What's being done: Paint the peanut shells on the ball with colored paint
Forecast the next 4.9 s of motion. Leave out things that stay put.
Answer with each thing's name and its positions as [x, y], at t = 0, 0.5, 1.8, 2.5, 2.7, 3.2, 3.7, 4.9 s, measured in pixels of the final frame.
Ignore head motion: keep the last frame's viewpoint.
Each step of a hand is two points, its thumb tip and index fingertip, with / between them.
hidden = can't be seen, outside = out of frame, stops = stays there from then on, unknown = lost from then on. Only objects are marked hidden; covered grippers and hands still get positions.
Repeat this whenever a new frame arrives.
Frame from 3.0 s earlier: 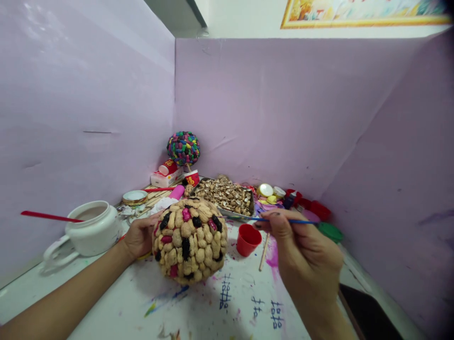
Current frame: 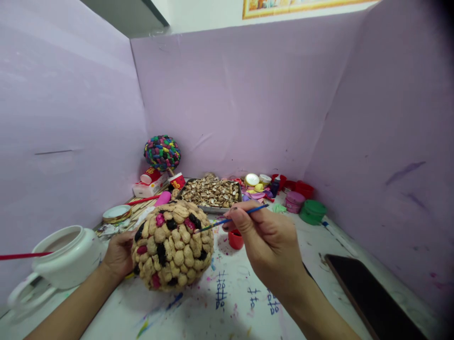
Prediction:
thin blue paintbrush: [231, 219] [232, 219] [228, 225] [226, 234] [228, 234] [225, 236] [227, 230] [258, 206]
left hand: [140, 239]/[153, 212] [140, 238]/[153, 211] [140, 238]/[153, 222] [140, 238]/[157, 220] [140, 238]/[158, 220] [140, 239]/[162, 215] [140, 239]/[160, 215] [145, 231]/[160, 218]
right hand: [234, 209]/[226, 223] [235, 208]/[227, 222] [227, 224]/[218, 229] [226, 232]/[215, 237] [225, 233]/[215, 237] [222, 234]/[209, 236] [229, 228]/[219, 230] [257, 194]/[252, 203]

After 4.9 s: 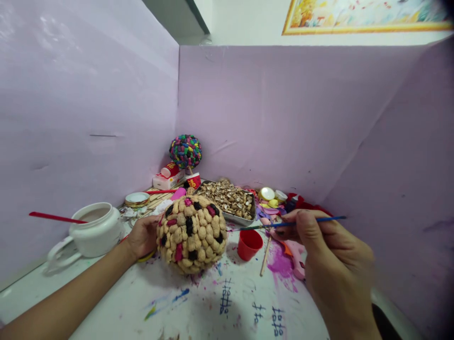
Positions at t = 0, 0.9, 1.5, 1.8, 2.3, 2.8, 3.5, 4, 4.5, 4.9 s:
thin blue paintbrush: [292, 223] [278, 227] [261, 232] [277, 222] [273, 236] [265, 237] [263, 238] [262, 235] stops
right hand: [295, 212]/[285, 219] [281, 222]/[270, 226] [259, 223]/[264, 240] [279, 210]/[278, 227] [274, 233]/[261, 233] [265, 235]/[256, 234] [262, 234]/[253, 237] [263, 230]/[255, 234] stops

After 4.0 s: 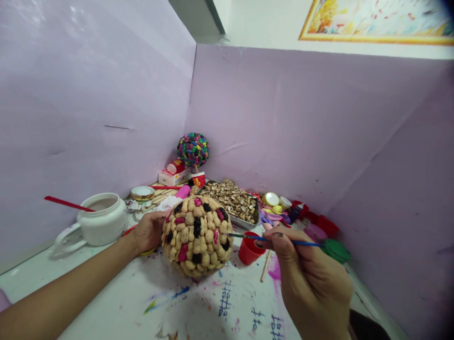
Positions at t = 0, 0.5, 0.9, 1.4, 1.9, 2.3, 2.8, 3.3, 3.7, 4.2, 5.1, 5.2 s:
thin blue paintbrush: [275, 240] [272, 238] [272, 238] [274, 246] [277, 238] [274, 243] [274, 237] [285, 237] [266, 236] [296, 230] [275, 232] [278, 231]
right hand: [276, 235]/[266, 238] [273, 235]/[264, 236] [272, 235]/[263, 238] [274, 238]/[263, 245] [279, 235]/[268, 240] [277, 235]/[268, 245] [279, 233]/[268, 242] [287, 229]/[277, 240] [266, 221]/[275, 244] [301, 219]/[286, 227] [282, 226]/[270, 233] [283, 226]/[272, 232]

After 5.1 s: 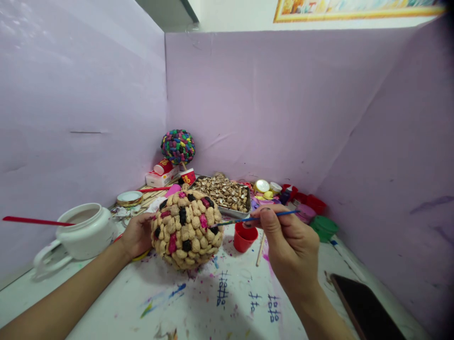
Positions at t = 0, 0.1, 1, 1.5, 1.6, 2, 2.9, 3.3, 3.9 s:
thin blue paintbrush: [255, 218] [258, 216] [254, 221] [256, 219] [254, 220] [256, 220] [252, 223] [254, 224] [260, 230]
right hand: [262, 211]/[251, 220] [262, 211]/[253, 219] [260, 213]/[249, 224] [262, 212]/[251, 221] [261, 213]/[251, 224] [260, 212]/[250, 220] [254, 220]/[245, 224] [255, 220]/[246, 223] [256, 225]/[248, 228]

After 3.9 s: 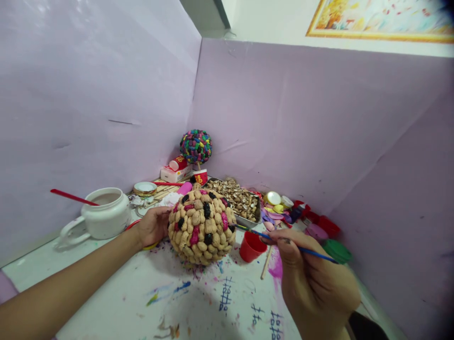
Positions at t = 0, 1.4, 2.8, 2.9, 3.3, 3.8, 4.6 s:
peanut shell ball with pink and black spots: [202, 227] [203, 227] [202, 235] stops
thin blue paintbrush: [287, 244] [276, 247] [289, 250] [297, 247] [283, 245] [285, 243] [289, 241]
right hand: [284, 238]/[272, 240] [272, 241]/[260, 243] [286, 242]/[272, 245] [293, 240]/[279, 244] [284, 239]/[274, 243] [283, 237]/[275, 240] [290, 233]/[280, 239]

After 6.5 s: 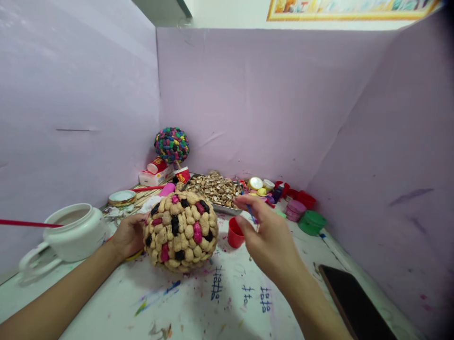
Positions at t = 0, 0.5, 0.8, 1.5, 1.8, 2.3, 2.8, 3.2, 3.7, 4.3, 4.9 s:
peanut shell ball with pink and black spots: [181, 231] [180, 231] [180, 225] [189, 220] [189, 219] [184, 220] [184, 216] [185, 219] stops
thin blue paintbrush: hidden hidden hidden [231, 219] [229, 220] [226, 223] [223, 226] [261, 204] [247, 217] [246, 220] [262, 208]
left hand: [154, 218]/[169, 207] [154, 218]/[169, 206] [155, 214]/[168, 203] [154, 214]/[172, 206] [151, 226]/[171, 202] [155, 234]/[167, 199] [157, 217]/[168, 199] [156, 216]/[169, 203] stops
right hand: [242, 217]/[235, 203] [217, 255]/[216, 222] [209, 240]/[216, 215] [212, 224]/[220, 216] [213, 222]/[222, 218] [208, 224]/[217, 217] [212, 229]/[212, 219] [258, 195]/[251, 203] [246, 211]/[245, 220] [244, 212]/[244, 225] [263, 195]/[259, 211]

